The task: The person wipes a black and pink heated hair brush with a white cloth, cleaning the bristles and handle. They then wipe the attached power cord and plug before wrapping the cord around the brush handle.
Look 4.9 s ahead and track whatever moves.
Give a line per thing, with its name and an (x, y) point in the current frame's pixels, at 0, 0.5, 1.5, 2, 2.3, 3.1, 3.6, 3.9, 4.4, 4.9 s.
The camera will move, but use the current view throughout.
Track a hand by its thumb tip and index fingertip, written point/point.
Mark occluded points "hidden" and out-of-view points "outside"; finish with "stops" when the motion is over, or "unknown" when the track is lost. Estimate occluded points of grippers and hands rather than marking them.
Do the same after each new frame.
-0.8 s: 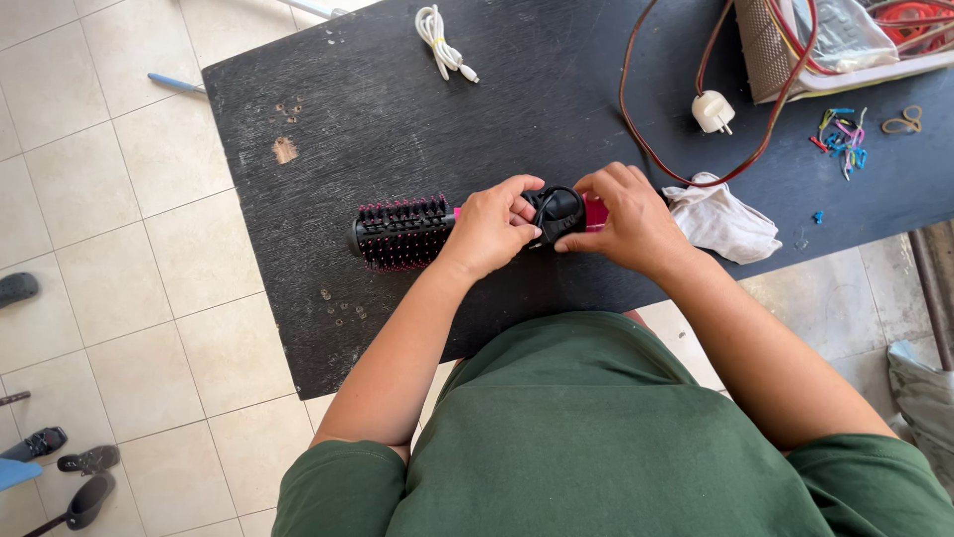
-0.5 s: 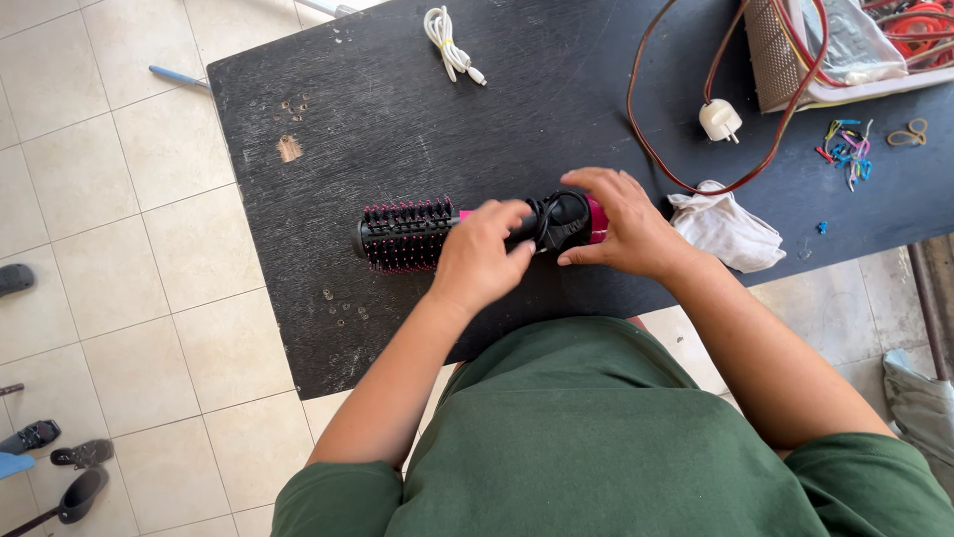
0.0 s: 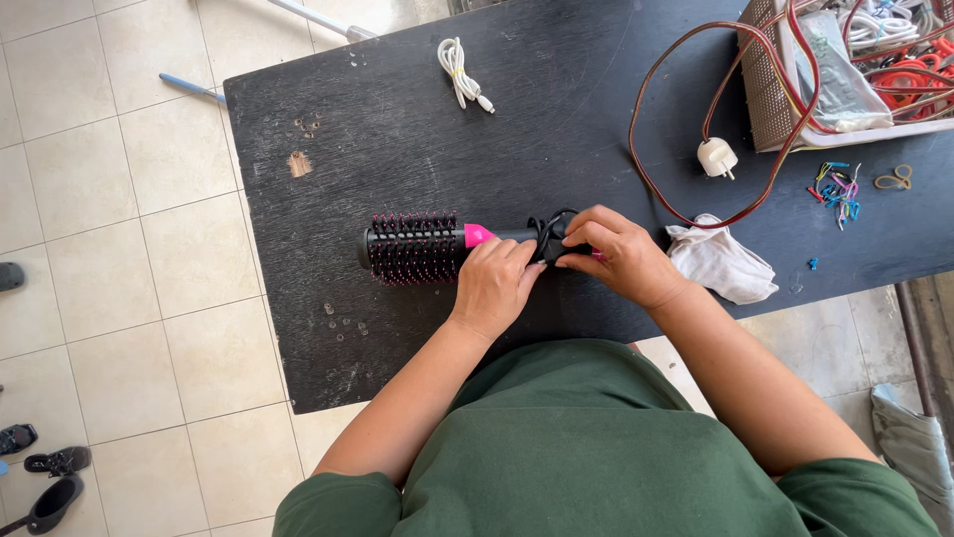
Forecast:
black and pink heated hair brush with cord: (484, 243) (487, 237) (400, 120) (397, 99) (403, 94) (413, 91) (405, 133) (432, 189) (457, 195) (464, 194)
left hand: (543, 268)/(534, 250) (535, 254)/(531, 226) (426, 138)/(414, 132) (412, 118)/(394, 112) (431, 117)/(401, 106) (442, 117)/(394, 107) (434, 154)/(398, 154) (466, 204)/(423, 197) (490, 231)/(474, 211) (491, 220)/(488, 219)
right hand: (561, 265)/(570, 243) (562, 262)/(577, 201) (422, 204)/(457, 196) (415, 198)/(442, 171) (501, 126)/(508, 112) (526, 128)/(495, 122) (500, 204)/(483, 187) (514, 186)/(496, 174) (531, 204)/(526, 188) (530, 228)/(524, 212)

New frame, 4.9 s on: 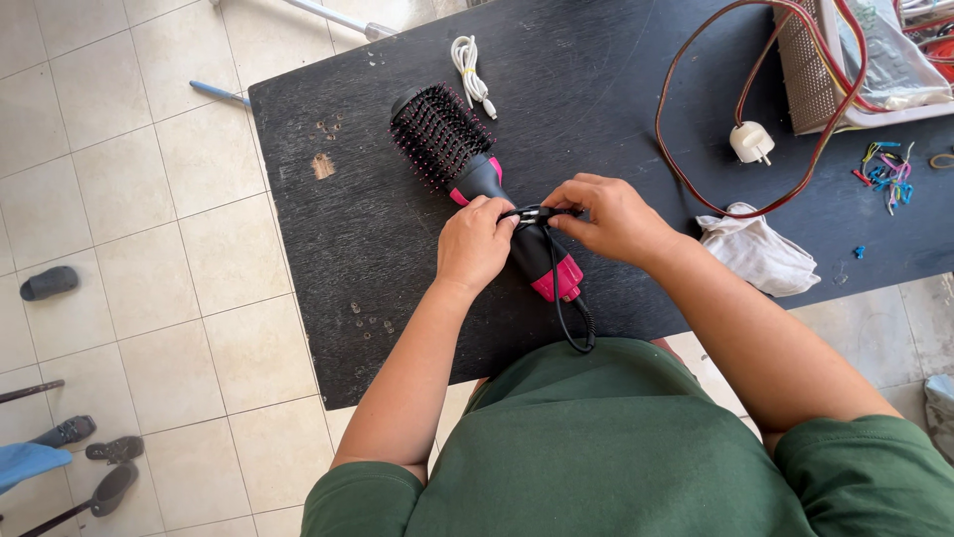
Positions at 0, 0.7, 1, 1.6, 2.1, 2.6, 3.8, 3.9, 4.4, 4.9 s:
black and pink heated hair brush with cord: (486, 191) (490, 193) (492, 190) (490, 191) (483, 189) (479, 192) (438, 175) (425, 158) (406, 109) (398, 101)
left hand: (514, 217)/(511, 216) (517, 221)/(514, 215) (528, 224)/(520, 221) (517, 214)/(518, 211) (513, 217)/(514, 207) (518, 226)/(524, 207) (482, 229)/(430, 189) (455, 210)/(409, 168) (429, 162)/(387, 120) (424, 148)/(371, 115)
right hand: (554, 224)/(548, 208) (554, 224)/(556, 209) (552, 221)/(556, 208) (552, 231)/(547, 209) (552, 230)/(532, 212) (536, 235)/(544, 201) (500, 219)/(492, 199) (478, 204)/(469, 184) (461, 165)/(455, 139) (525, 195)/(513, 183)

